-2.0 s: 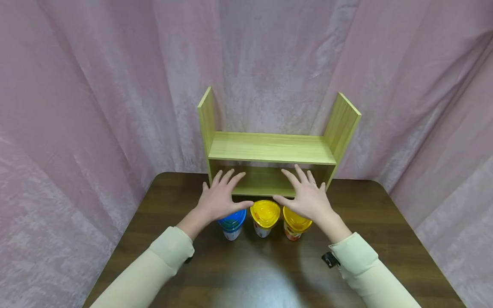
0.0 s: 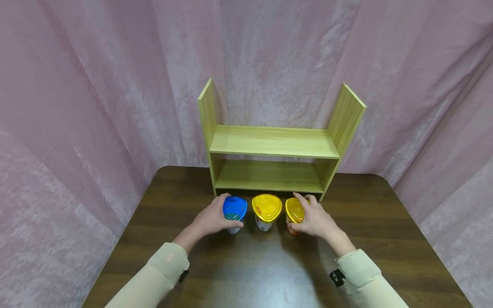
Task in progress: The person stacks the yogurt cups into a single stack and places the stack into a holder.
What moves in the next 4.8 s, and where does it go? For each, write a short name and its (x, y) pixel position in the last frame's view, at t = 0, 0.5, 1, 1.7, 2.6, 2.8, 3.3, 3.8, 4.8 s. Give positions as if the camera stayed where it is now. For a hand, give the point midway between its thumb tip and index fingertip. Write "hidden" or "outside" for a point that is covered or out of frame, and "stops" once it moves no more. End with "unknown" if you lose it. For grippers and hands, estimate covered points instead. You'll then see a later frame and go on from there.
orange yogurt cup with yellow lid: (296, 215) (296, 215) (295, 214) (301, 208) (298, 195) (297, 192) (296, 188) (295, 185) (280, 182)
right hand: (289, 209) (290, 208) (290, 210) (297, 203) (293, 190) (292, 187) (291, 182) (289, 178) (274, 175)

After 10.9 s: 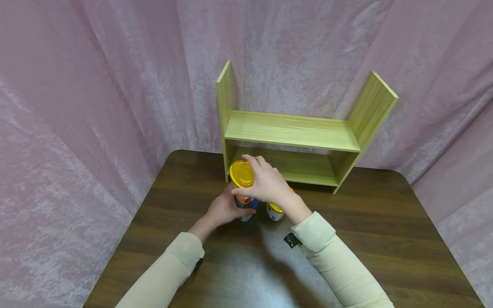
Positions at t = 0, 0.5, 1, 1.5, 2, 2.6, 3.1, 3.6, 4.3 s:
right hand: (235, 173) (237, 170) (244, 167) (255, 160) (263, 159) (264, 165) (265, 170) (265, 172) (267, 176)

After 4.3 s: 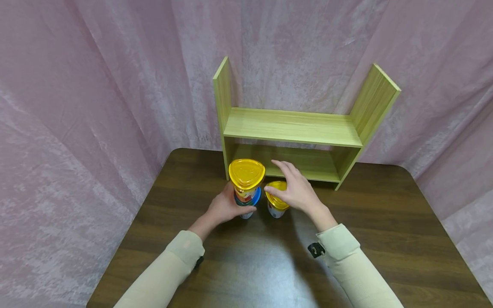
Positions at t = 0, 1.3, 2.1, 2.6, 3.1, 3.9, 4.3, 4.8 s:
right hand: (266, 174) (268, 186) (269, 189) (269, 192) (269, 192) (270, 191) stops

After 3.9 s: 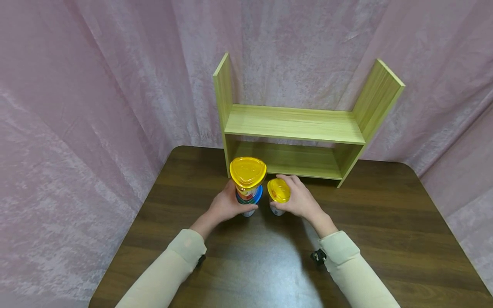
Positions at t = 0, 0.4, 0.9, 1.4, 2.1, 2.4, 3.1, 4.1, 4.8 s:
white yogurt cup with yellow lid: (279, 196) (280, 195) (281, 193) (281, 191) (282, 189) (282, 186) (284, 181) (286, 174) (289, 166)
right hand: (271, 189) (272, 188) (273, 187) (274, 185) (274, 182) (275, 179) (277, 175) (279, 167) (282, 160)

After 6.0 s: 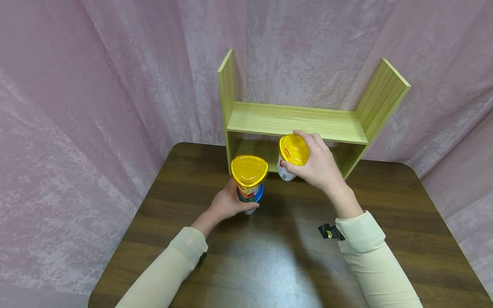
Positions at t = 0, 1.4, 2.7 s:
white yogurt cup with yellow lid: (293, 157) (291, 147) (278, 141)
right hand: (285, 148) (284, 137) (270, 131)

